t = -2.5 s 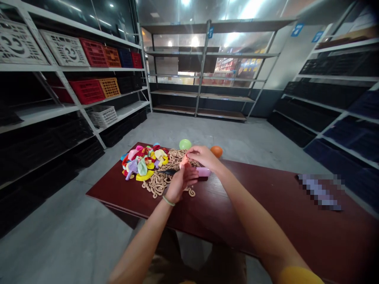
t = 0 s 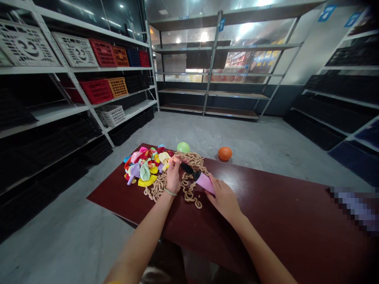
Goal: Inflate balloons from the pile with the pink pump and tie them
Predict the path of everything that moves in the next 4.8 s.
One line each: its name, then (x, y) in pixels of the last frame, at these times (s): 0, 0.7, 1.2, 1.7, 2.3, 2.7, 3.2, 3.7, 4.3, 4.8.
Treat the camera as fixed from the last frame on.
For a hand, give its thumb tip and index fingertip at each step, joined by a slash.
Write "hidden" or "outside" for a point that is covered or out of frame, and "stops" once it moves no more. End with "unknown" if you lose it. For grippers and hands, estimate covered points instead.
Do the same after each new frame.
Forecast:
peach balloon: (174, 161) (169, 166) (171, 157) (173, 140) (157, 134) (168, 132) (186, 141) (154, 137) (156, 128) (164, 130)
left hand: (179, 159)/(180, 157) (178, 157)/(183, 162) (175, 148)/(180, 155) (180, 146)/(184, 154) (168, 138)/(173, 147) (174, 139)/(178, 149) (184, 149)/(188, 158) (165, 140)/(171, 148) (161, 137)/(166, 145) (171, 140)/(176, 148)

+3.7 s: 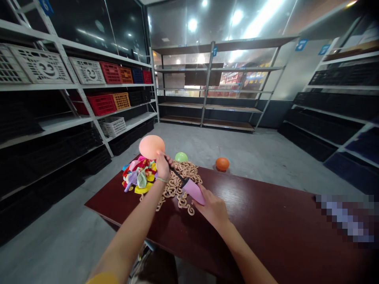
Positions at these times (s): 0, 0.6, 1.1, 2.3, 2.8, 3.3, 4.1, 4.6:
peach balloon: (152, 147) (154, 139) (160, 141) (174, 157) (139, 149) (148, 144) (146, 140) (162, 135)
pink hand pump: (191, 189) (192, 189) (194, 188) (197, 190) (204, 186) (205, 185) (197, 188) (196, 188)
left hand: (161, 150)/(166, 157) (158, 147)/(162, 154) (166, 149)/(170, 156) (176, 160)/(181, 168) (156, 152)/(162, 158) (163, 154)/(169, 160) (162, 151)/(165, 157) (175, 152)/(179, 159)
right hand: (197, 199)/(199, 185) (197, 201)/(198, 186) (198, 199)/(201, 183) (202, 198)/(205, 187) (211, 194)/(212, 184) (216, 192)/(215, 181) (203, 198)/(203, 186) (200, 198)/(203, 185)

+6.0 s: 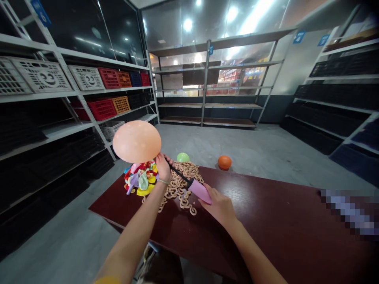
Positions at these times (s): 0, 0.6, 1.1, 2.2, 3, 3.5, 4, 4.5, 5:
peach balloon: (137, 142) (153, 162) (162, 157) (160, 155) (157, 158) (149, 169) (145, 164) (153, 156) (144, 165)
pink hand pump: (197, 189) (211, 202) (195, 200) (193, 198) (198, 188) (204, 187) (219, 186) (206, 186) (198, 187)
left hand: (162, 151)/(164, 156) (174, 167)/(176, 172) (176, 170)/(178, 175) (174, 169)/(176, 175) (171, 174)/(174, 177) (177, 173)/(182, 177) (172, 171)/(176, 175) (173, 170)/(178, 175) (174, 171)/(179, 175)
right hand: (203, 199)/(204, 185) (220, 213)/(219, 197) (201, 214)/(195, 195) (197, 212)/(193, 191) (208, 195)/(205, 182) (217, 193)/(214, 182) (234, 191)/(231, 181) (221, 193)/(216, 181) (211, 195)/(207, 182)

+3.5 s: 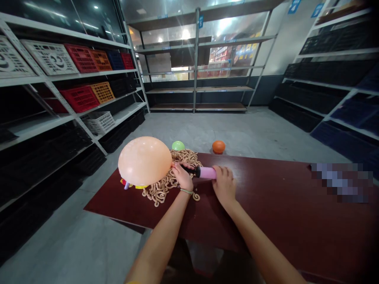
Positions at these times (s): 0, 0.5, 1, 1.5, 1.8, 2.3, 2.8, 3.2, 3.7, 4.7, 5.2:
peach balloon: (145, 161) (139, 156) (147, 146) (139, 158) (135, 151) (140, 148) (135, 152) (130, 155) (140, 148) (129, 153) (128, 138)
pink hand pump: (205, 173) (220, 171) (207, 171) (199, 174) (214, 172) (207, 173) (199, 176) (215, 171) (209, 172) (211, 173) (207, 170)
left hand: (176, 162)/(181, 165) (170, 160)/(175, 164) (171, 160)/(177, 164) (173, 160)/(178, 164) (164, 160)/(169, 163) (167, 160)/(172, 163) unknown
right hand: (218, 178)/(214, 167) (234, 174)/(231, 164) (222, 177)/(217, 166) (212, 180)/(207, 168) (226, 176)/(222, 166) (219, 177)/(216, 167) (211, 182)/(206, 169) (229, 176)/(224, 165) (224, 177)/(218, 166) (225, 177)/(220, 166) (219, 176)/(215, 163)

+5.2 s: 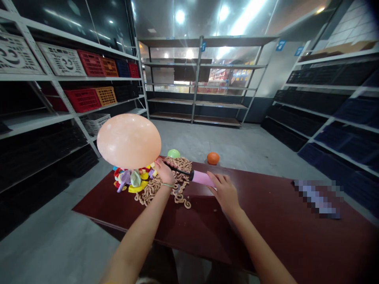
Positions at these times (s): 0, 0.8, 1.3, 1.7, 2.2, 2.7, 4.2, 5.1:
peach balloon: (129, 141) (137, 135) (124, 124) (168, 132) (201, 148) (217, 144) (223, 143) (193, 133)
pink hand pump: (200, 177) (193, 185) (187, 186) (184, 188) (191, 188) stops
left hand: (159, 157)/(167, 157) (160, 160)/(166, 163) (146, 152)/(149, 159) (165, 158)/(164, 166) (185, 167)/(184, 174) (198, 167)/(198, 175) (197, 171)/(196, 176) (176, 170)/(175, 171)
right hand: (210, 185)/(208, 172) (202, 195)/(202, 181) (197, 192)/(192, 179) (193, 196)/(188, 185) (210, 189)/(208, 180) (207, 173)/(196, 160) (206, 164)/(196, 156) (181, 160)/(167, 152)

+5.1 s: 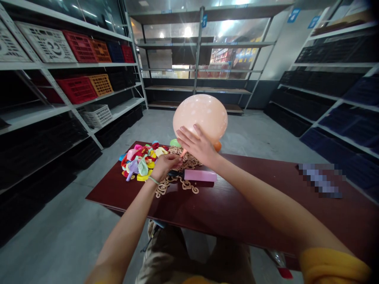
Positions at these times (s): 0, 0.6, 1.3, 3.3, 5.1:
peach balloon: (200, 120) (191, 115) (163, 132) (229, 151) (211, 107)
left hand: (184, 158)/(183, 159) (176, 147)/(174, 150) (158, 146)/(156, 148) (204, 153)/(204, 153) (208, 146)/(207, 147)
right hand: (189, 148)/(174, 141) (185, 149)/(169, 139) (188, 156)/(185, 157) (212, 143)/(212, 149) (217, 139)/(217, 141)

